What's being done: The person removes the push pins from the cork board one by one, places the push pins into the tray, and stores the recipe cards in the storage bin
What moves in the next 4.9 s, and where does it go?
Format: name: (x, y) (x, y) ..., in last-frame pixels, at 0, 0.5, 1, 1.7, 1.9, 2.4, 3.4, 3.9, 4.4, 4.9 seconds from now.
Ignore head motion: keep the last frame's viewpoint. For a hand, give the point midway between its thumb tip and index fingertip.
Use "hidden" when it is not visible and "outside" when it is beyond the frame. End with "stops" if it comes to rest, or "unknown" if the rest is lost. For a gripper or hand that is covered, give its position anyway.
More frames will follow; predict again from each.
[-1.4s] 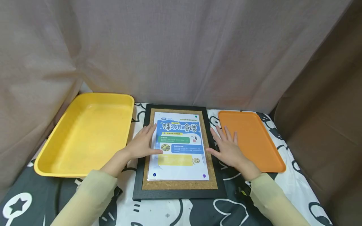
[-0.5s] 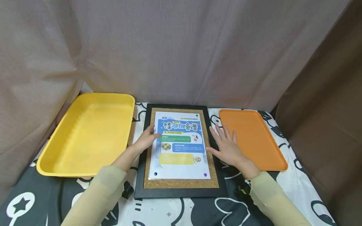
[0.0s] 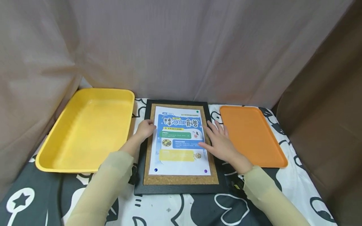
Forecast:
blue push pin: (156, 170) (156, 170) (156, 170) (155, 171) (155, 171) (174, 159) (211, 137) (239, 129) (240, 136) (239, 136)
right hand: (206, 134) (175, 145) (162, 167) (163, 171) (163, 170) (164, 173) (217, 137) (244, 130) (247, 136) (247, 137)

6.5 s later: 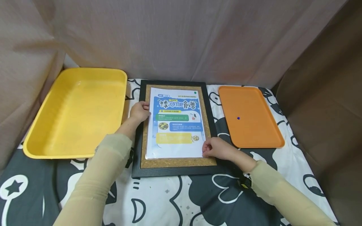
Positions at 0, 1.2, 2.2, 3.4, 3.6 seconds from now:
purple push pin: (203, 153) (205, 155) (242, 127) stops
right hand: (209, 153) (211, 154) (247, 125) (249, 124) unknown

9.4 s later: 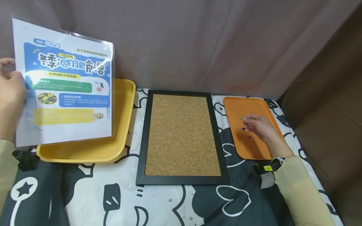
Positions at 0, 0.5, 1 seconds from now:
green push pin: hidden (244, 120) (249, 127)

